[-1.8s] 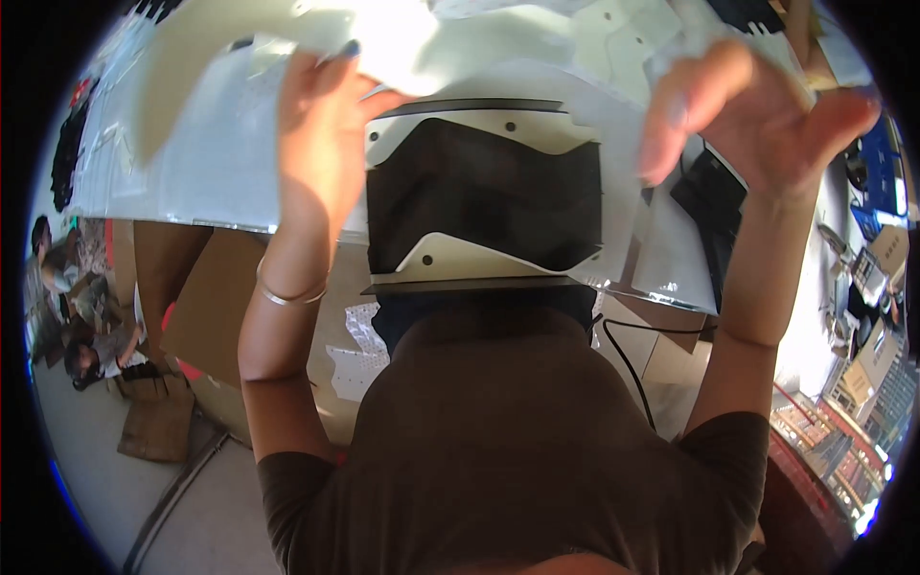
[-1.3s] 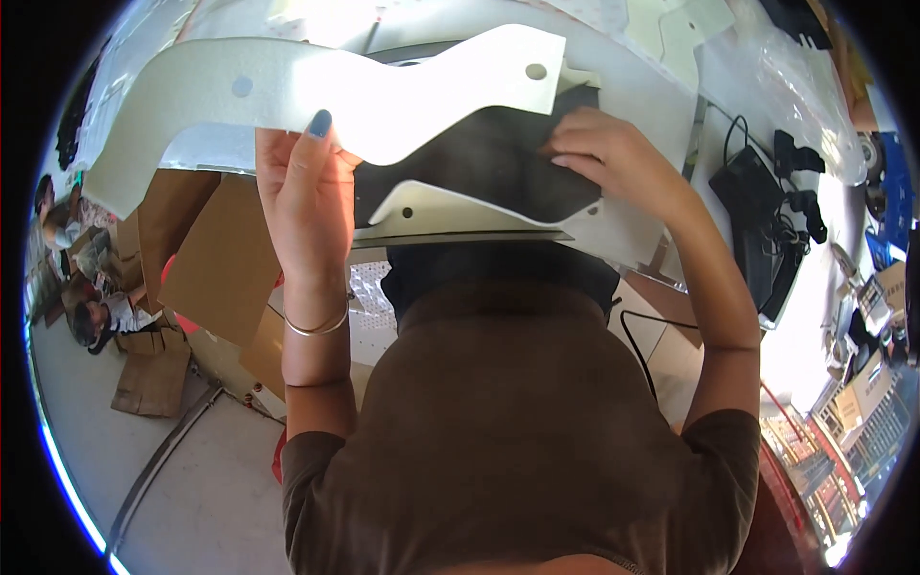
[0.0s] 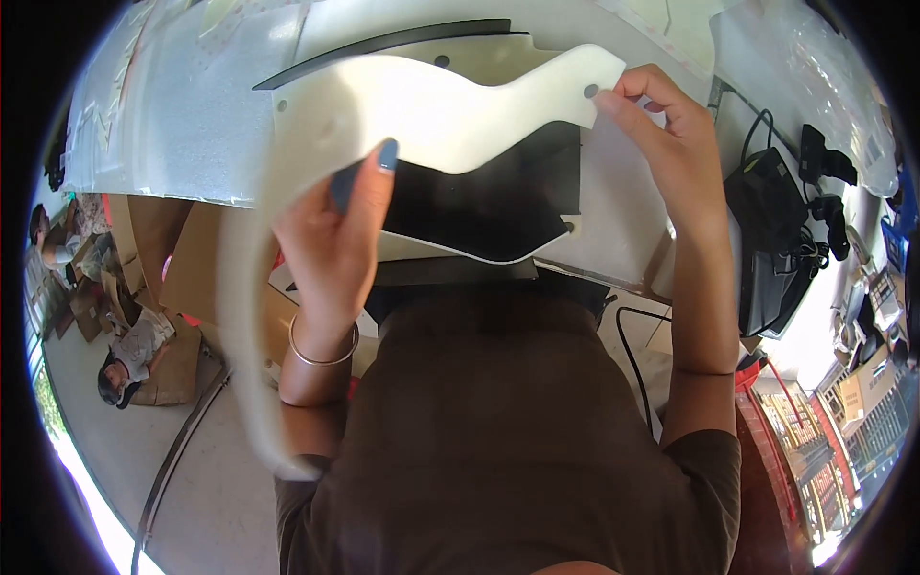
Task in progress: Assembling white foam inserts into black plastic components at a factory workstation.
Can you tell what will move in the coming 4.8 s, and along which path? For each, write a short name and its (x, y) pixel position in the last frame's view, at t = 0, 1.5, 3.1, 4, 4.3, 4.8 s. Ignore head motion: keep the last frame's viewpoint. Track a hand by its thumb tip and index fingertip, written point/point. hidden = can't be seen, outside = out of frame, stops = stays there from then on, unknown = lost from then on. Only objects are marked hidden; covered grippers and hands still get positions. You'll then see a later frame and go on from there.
white wavy foam insert: (367, 112) (163, 286) (339, 99) (402, 148) (402, 147) (431, 183)
black ribbed plastic component: (474, 194) (424, 176) (426, 128) stops
left hand: (379, 155)/(366, 127) (151, 349)/(123, 295) (336, 145)/(330, 140) (396, 204)/(385, 106) (429, 225)/(385, 125) (428, 188)/(411, 116)
right hand: (602, 104)/(606, 100) (278, 133)/(278, 116) (576, 138)/(582, 140) (576, 140)/(588, 138) (627, 127)/(638, 122) (590, 128)/(608, 128)

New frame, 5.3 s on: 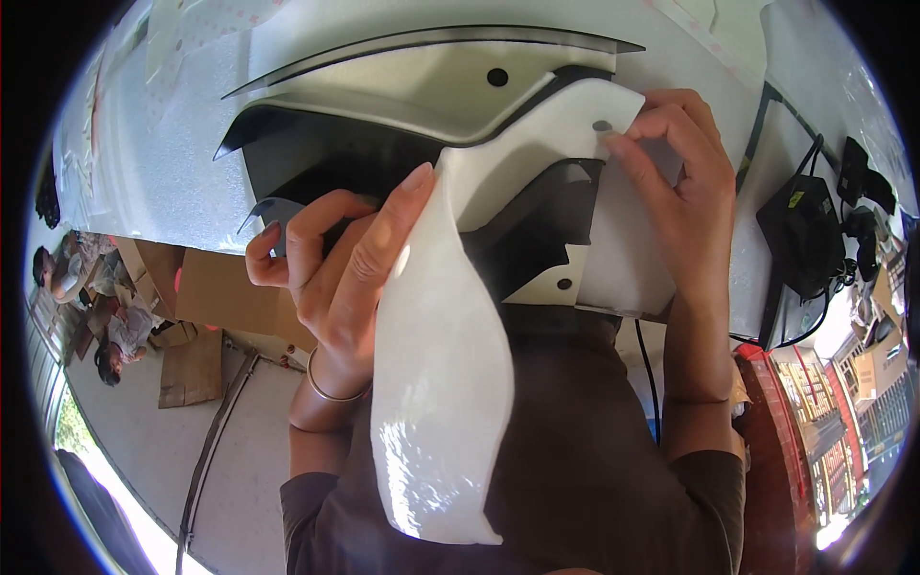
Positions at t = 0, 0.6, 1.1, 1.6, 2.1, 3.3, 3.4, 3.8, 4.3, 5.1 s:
white wavy foam insert: (443, 216) (435, 218) (440, 221) (429, 215) (426, 218) (429, 208) (432, 210) (454, 212) (370, 165) (351, 133)
left hand: (444, 242)/(420, 166) (425, 229)/(406, 154) (425, 228)/(402, 158) (427, 228)/(402, 152) (423, 230)/(397, 154) (420, 226)/(402, 151) (421, 227)/(403, 149) (432, 226)/(421, 155) (355, 226)/(245, 169) (228, 194)/(186, 178)
right hand: (612, 146)/(633, 141) (606, 152)/(630, 145) (610, 147)/(633, 144) (615, 146)/(635, 141) (607, 150)/(632, 143) (610, 103)/(628, 94) (610, 109)/(625, 98) (560, 169)/(544, 140) (559, 167)/(546, 139) (335, 100)/(287, 93)

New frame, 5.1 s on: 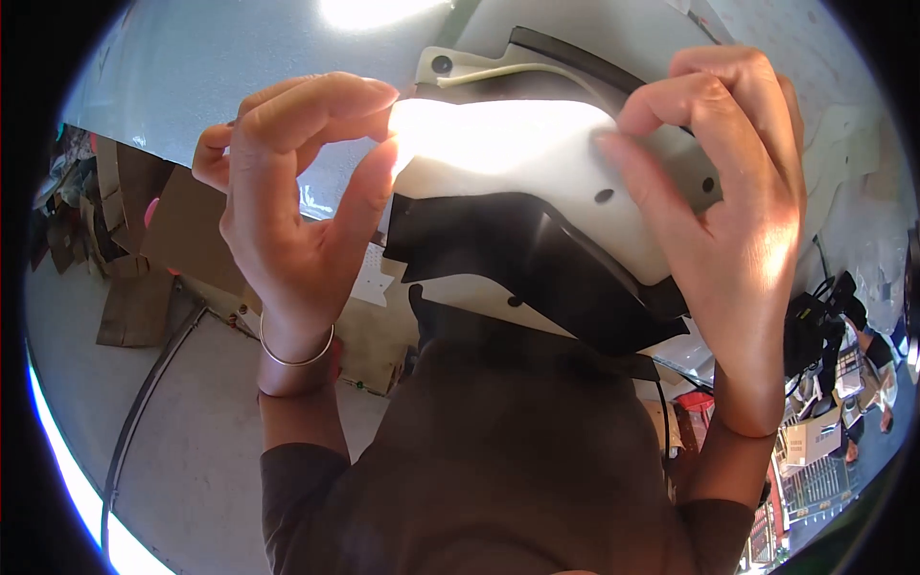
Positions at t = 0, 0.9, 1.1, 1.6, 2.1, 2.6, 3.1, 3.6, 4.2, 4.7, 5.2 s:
white wavy foam insert: (575, 161) (559, 160) (557, 159) (556, 158) (553, 156) (574, 153) (574, 153) (574, 153) (574, 153) (574, 153) (769, 193)
black ribbed plastic component: (539, 216) (539, 216) (539, 216) (539, 216) (539, 216) (539, 216) (539, 216) (539, 216) (539, 216) (539, 216) (739, 180)
left hand: (400, 150)/(363, 94) (408, 168)/(385, 163) (402, 166)/(378, 162) (407, 171)/(380, 163) (402, 171)/(376, 160) (437, 209)/(409, 164) (489, 264)/(495, 157) (419, 198)/(447, 170) (428, 197)/(440, 163) (428, 183)/(411, 164) (689, 183)/(688, 96)
right hand: (636, 148)/(638, 123) (606, 143)/(614, 135) (603, 131)/(604, 131) (605, 131)/(611, 123) (599, 129)/(608, 123) (601, 128)/(602, 122) (576, 314)/(620, 221) (592, 316)/(620, 238) (484, 220)/(461, 135) (586, 241)/(619, 231) (809, 300)/(783, 243)

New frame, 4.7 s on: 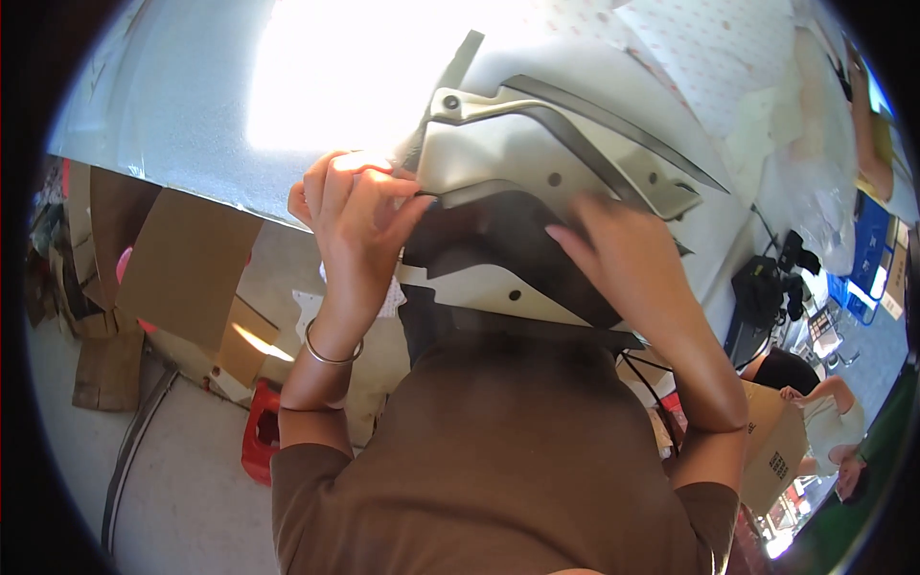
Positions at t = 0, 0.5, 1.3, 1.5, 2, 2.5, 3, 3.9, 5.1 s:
white wavy foam insert: (539, 158) (690, 171) (637, 221) stops
black ribbed plastic component: (539, 213) (669, 171) (663, 209) (663, 209) (663, 209) (663, 209) (663, 209) (663, 219) (656, 201)
white wavy foam insert: hidden hidden hidden hidden hidden hidden (763, 23) (645, 161) (637, 223)
left hand: (421, 201)/(411, 183) (629, 178)/(619, 110) (457, 13)/(443, 6) (448, 6)/(434, 5) (428, 4)/(419, 3) (430, 6)/(421, 7) (452, 8)/(436, 8) (656, 194)/(647, 178) (674, 250)/(659, 234)
right hand: (557, 231)/(581, 220) (751, 245)/(719, 212) outside outside outside (471, 4)/outside (842, 70)/(833, 63) (708, 231)/(711, 223) (694, 238)/(704, 237)

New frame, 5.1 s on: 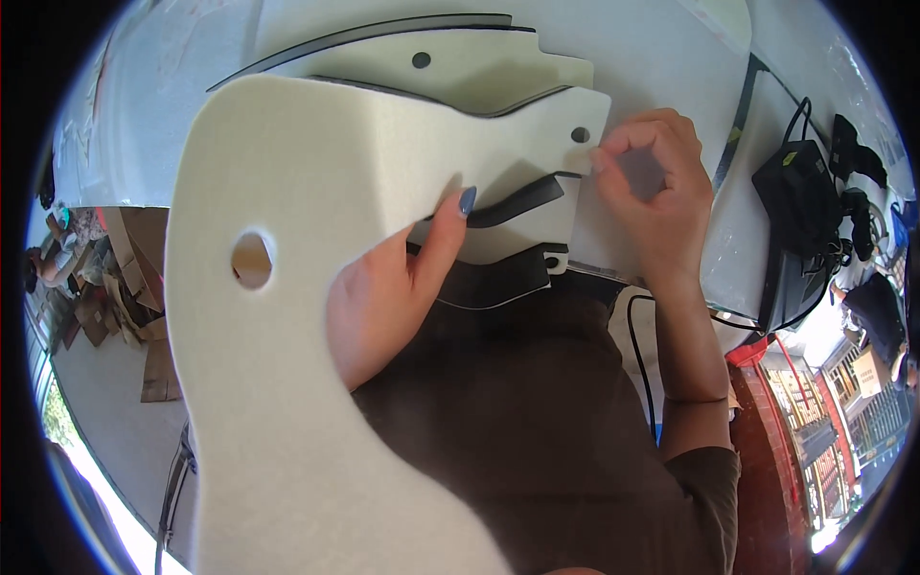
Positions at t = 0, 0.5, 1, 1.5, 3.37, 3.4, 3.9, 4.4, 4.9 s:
white wavy foam insert: (309, 201) (351, 226) (350, 249) (346, 234) (339, 172) (328, 169) (307, 134) (337, 119) (339, 124)
left hand: (473, 207)/(433, 183) (438, 210)/(429, 164) (423, 209)/(424, 149) (428, 221)/(416, 164) (429, 207)/(390, 176) (421, 213)/(373, 180) (265, 235)/(230, 184) (246, 178)/(234, 187) (262, 186)/(253, 195)
right hand: (597, 162)/(614, 156) (596, 170)/(610, 159) (599, 171)/(609, 159) (597, 167)/(607, 154) (565, 172)/(568, 142) (563, 172)/(566, 141) (353, 87)/(331, 65) (352, 87)/(338, 74) (358, 92)/(334, 85)

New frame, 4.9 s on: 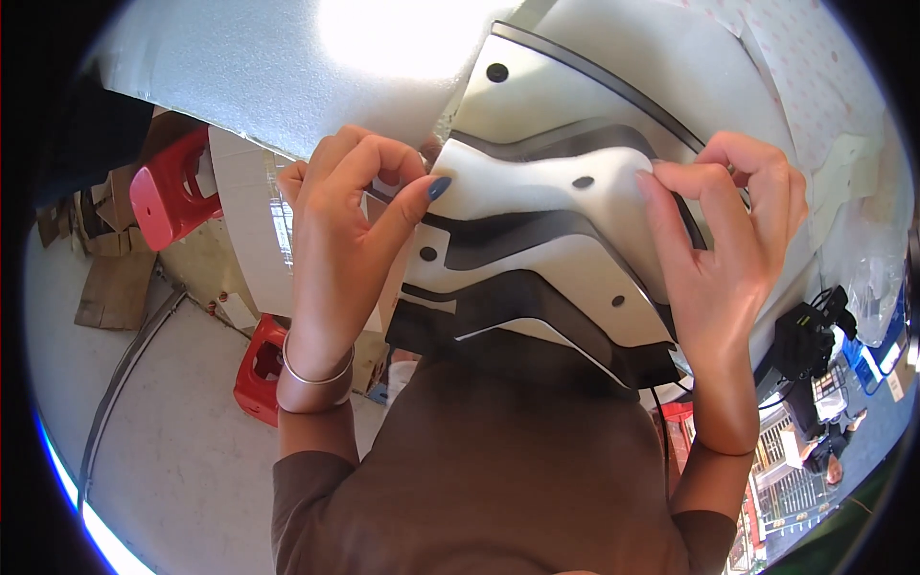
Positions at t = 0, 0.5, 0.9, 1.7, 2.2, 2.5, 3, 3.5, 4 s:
white wavy foam insert: (589, 266) (589, 266) (589, 266) (589, 266) (589, 266) (589, 266) (589, 266) (606, 282) (863, 132)
black ribbed plastic component: (553, 223) (553, 223) (553, 223) (553, 223) (553, 223) (553, 223) (553, 223) (595, 236) (887, 158)
white wavy foam insert: (589, 180) (575, 173) (577, 174) (584, 176) (623, 182) (623, 182) (623, 182) (615, 182) hidden
left hand: (437, 184)/(409, 187) (424, 195)/(395, 198) (427, 199)/(400, 198) (444, 197)/(415, 192) (496, 332)/(476, 222) (617, 390)/(627, 228) (519, 279)/(523, 228) (473, 253)/(462, 208) (372, 272)/(369, 141)
right hand: (655, 184)/(670, 181) (639, 176)/(649, 173) (638, 176)/(648, 172) (651, 183)/(653, 173) (764, 268)/(746, 225) (644, 344)/(661, 267) (600, 289)/(598, 212) (672, 324)/(701, 286) (872, 311)/(890, 302)

